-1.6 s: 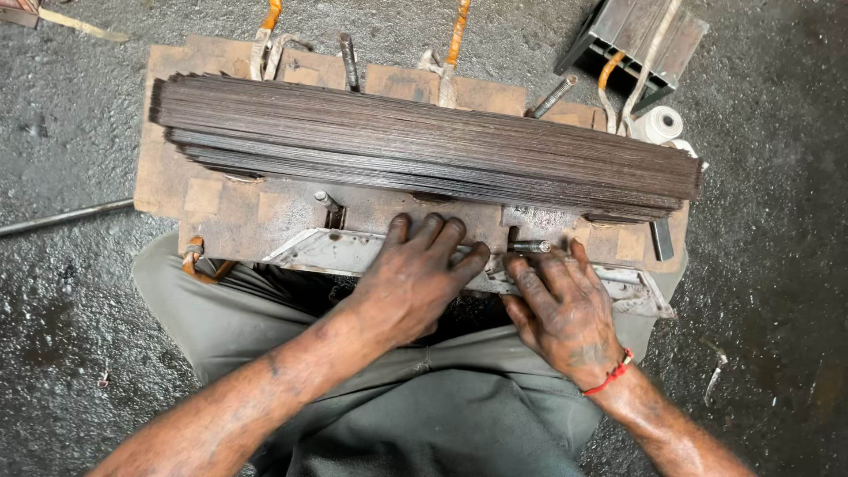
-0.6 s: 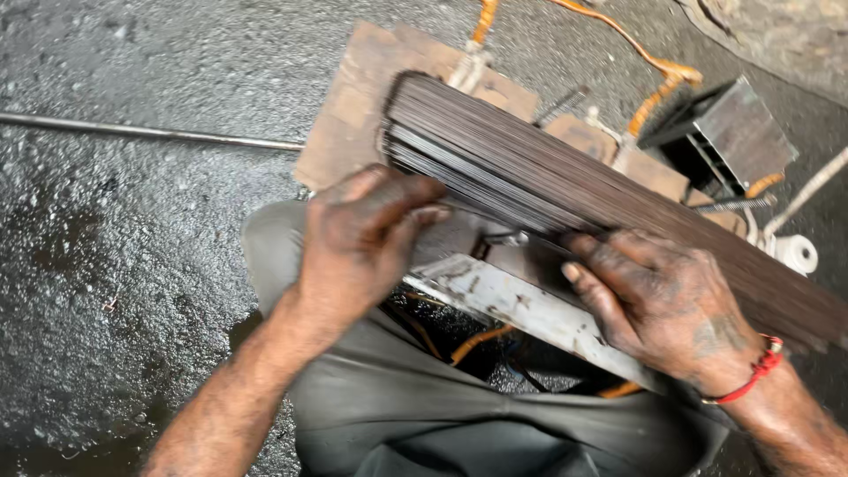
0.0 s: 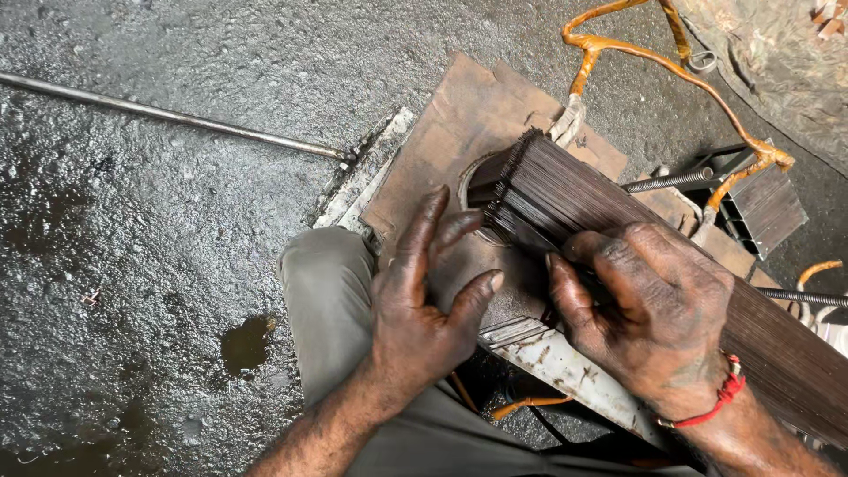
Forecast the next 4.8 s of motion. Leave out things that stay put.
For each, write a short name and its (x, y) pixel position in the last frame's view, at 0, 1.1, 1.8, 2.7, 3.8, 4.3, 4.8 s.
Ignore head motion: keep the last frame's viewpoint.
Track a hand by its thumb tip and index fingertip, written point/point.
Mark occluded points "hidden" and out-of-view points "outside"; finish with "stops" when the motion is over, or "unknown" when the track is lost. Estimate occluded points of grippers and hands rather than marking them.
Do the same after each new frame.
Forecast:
thin notched steel lamination strip: (590, 281) (613, 305) (655, 334) (645, 335) hidden hidden hidden
thin notched steel lamination strip: (616, 400) (616, 400) (616, 400) (616, 400) (629, 459) (692, 389) (656, 361)
left hand: (496, 280)/(434, 192) (470, 216)/(457, 197) (475, 222)/(443, 202) (501, 269)/(511, 269) outside/(670, 428) (585, 335)/(614, 309) (717, 463)/(756, 435)
right hand: (559, 265)/(577, 253) (656, 364)/(690, 357) (685, 370)/(715, 373) (698, 404)/(691, 372) outside/(697, 459) outside (751, 446)/(761, 443)

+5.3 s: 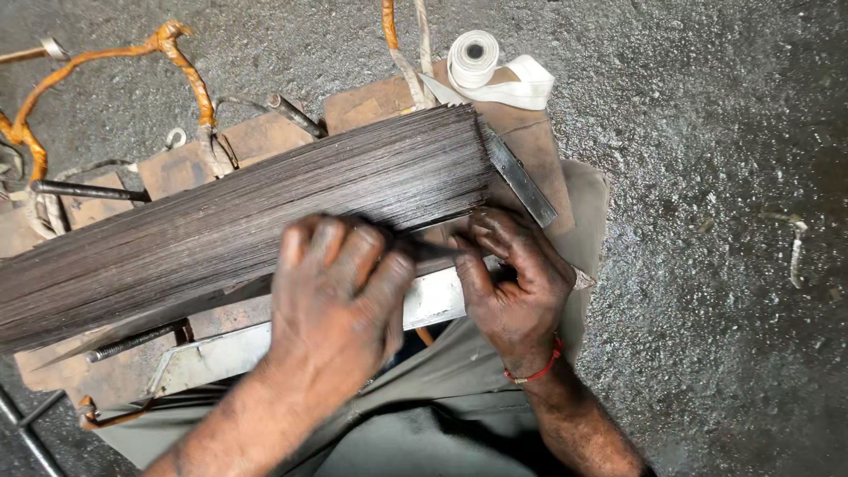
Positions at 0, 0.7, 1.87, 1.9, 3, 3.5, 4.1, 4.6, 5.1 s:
thin notched steel lamination strip: (265, 288) (272, 282) (289, 271) (290, 270) (310, 255) (316, 259) (314, 258) (320, 259) hidden
left hand: (395, 290)/(397, 266) (393, 307)/(402, 272) (441, 258)/(450, 221) (441, 258)/(450, 221) (211, 299)/(197, 296) (223, 316)/(199, 313) (222, 316)/(208, 304) (220, 307)/(203, 316) (304, 382)/(277, 322)
right hand: (461, 244)/(477, 213) (456, 218)/(475, 207) (462, 223)/(485, 211) (464, 223)/(487, 211) (479, 209)/(482, 213) (487, 219)/(485, 220) (464, 239)/(448, 228) (457, 239)/(480, 255) (390, 348)/(367, 299)

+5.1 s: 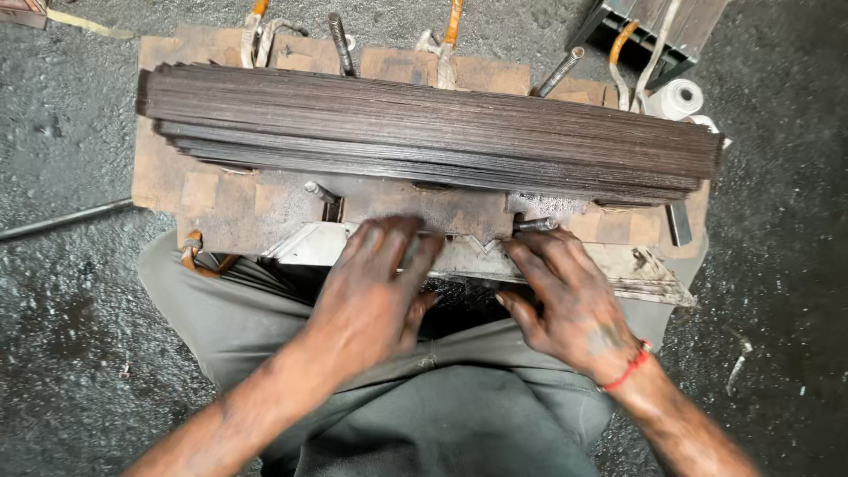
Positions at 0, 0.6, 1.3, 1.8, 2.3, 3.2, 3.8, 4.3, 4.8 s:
thin notched steel lamination strip: (480, 261) (474, 260) (468, 336) (419, 186) (329, 180) (298, 165) (294, 166) (278, 166) (296, 169)
left hand: (420, 301)/(436, 236) (405, 276)/(445, 223) (407, 340)/(435, 294) (257, 176)/(253, 155) (226, 189)/(215, 174) (271, 233)/(165, 155) (268, 233)/(194, 141) (253, 230)/(169, 129) (258, 223)/(179, 141)
right hand: (506, 300)/(512, 249) (510, 293)/(496, 248) (525, 357)/(514, 328) (564, 213)/(569, 192) (370, 212)/(361, 163) (283, 171)/(277, 157) (275, 172)/(263, 158) (271, 174)/(266, 162) (288, 186)/(278, 172)

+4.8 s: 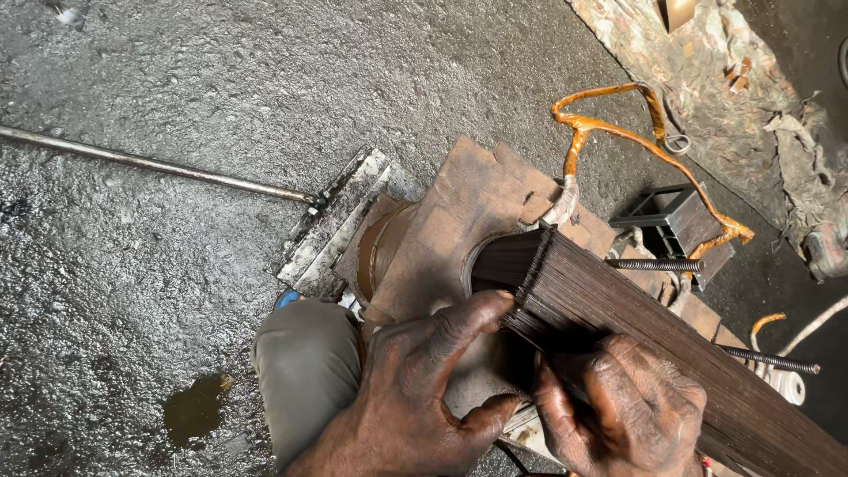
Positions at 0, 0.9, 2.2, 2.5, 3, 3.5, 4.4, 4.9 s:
thin notched steel lamination strip: (623, 397) (626, 393) (614, 389) (616, 384) (617, 390) (645, 408) (646, 409) (638, 409)
left hand: (513, 407)/(496, 297) (498, 388)/(442, 280) (490, 382)/(493, 293) (471, 363)/(472, 288) (496, 321)/(468, 255) (466, 310)/(442, 276) (474, 325)/(438, 286) (480, 330)/(438, 290)
right hand: (546, 369)/(560, 362) (546, 395)/(529, 352) (549, 356)/(567, 349) (549, 360)/(559, 343) (628, 412)/(630, 384) (688, 448)/(713, 444) (678, 445)/(706, 443) (676, 442)/(700, 456)

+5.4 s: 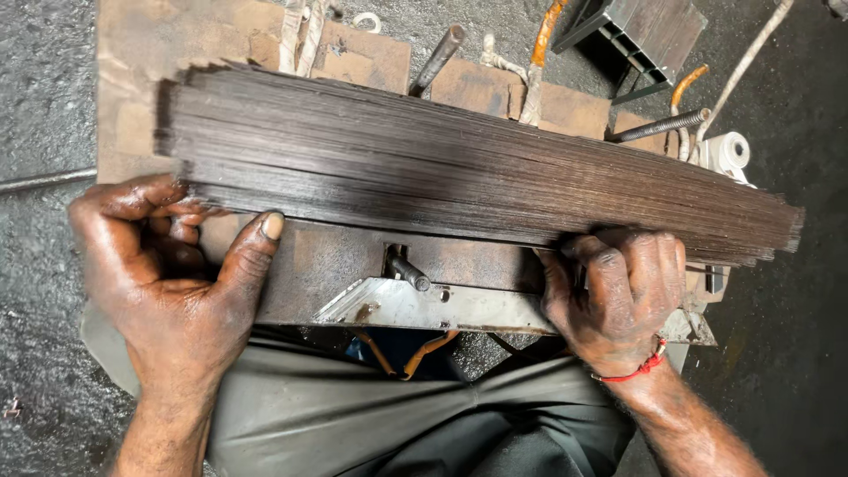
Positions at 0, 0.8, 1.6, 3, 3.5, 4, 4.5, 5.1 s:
thin notched steel lamination strip: (490, 241) (475, 238) (503, 239) (496, 218) hidden hidden hidden hidden
thin notched steel lamination strip: (533, 313) (533, 313) (533, 313) (533, 313) (533, 313) (522, 310) (526, 297) (577, 265)
left hand: (269, 227)/(170, 200) (284, 223)/(182, 195) (363, 240)/(391, 232) (362, 246)/(371, 233) (464, 359)/(484, 336) (456, 326)/(491, 284) (431, 320)/(474, 272) (452, 267)/(469, 232)
right hand: (544, 254)/(577, 253) (552, 250)/(570, 254) (558, 303)/(552, 253) (548, 265)/(539, 239) (570, 345)/(575, 302) (552, 328)/(544, 286) (675, 361)/(668, 336) (710, 298)/(744, 258)

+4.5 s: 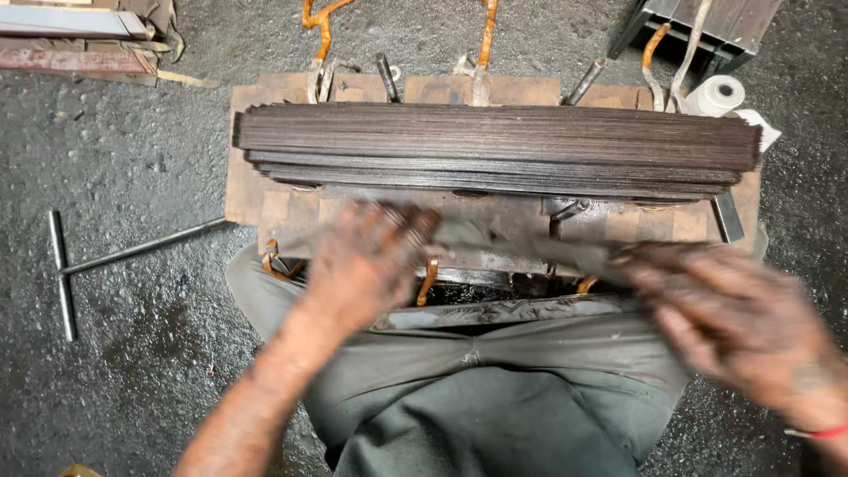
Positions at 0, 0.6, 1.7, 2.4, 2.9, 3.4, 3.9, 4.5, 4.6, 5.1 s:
thin notched steel lamination strip: (484, 238) (511, 203) (501, 204) (486, 220) (477, 221) (473, 209) (503, 201) (531, 200) (516, 201) (510, 207)
left hand: (413, 261)/(431, 217) (414, 213)/(422, 186) (607, 230)/(621, 207) (585, 275)/(592, 245) (592, 276)/(596, 255) (589, 253)/(608, 221) (623, 252)/(643, 209) (464, 228)/(477, 191) (421, 239)/(444, 192) (426, 219)/(436, 200)
right hand: (658, 302)/(637, 272) (661, 225)/(692, 183) (660, 235)/(696, 220) (632, 224)/(671, 214) (647, 222)/(678, 215) (647, 245)/(680, 223) (630, 235)/(655, 228) (654, 233)/(666, 224) (660, 222)/(660, 222) (663, 227)/(664, 223)

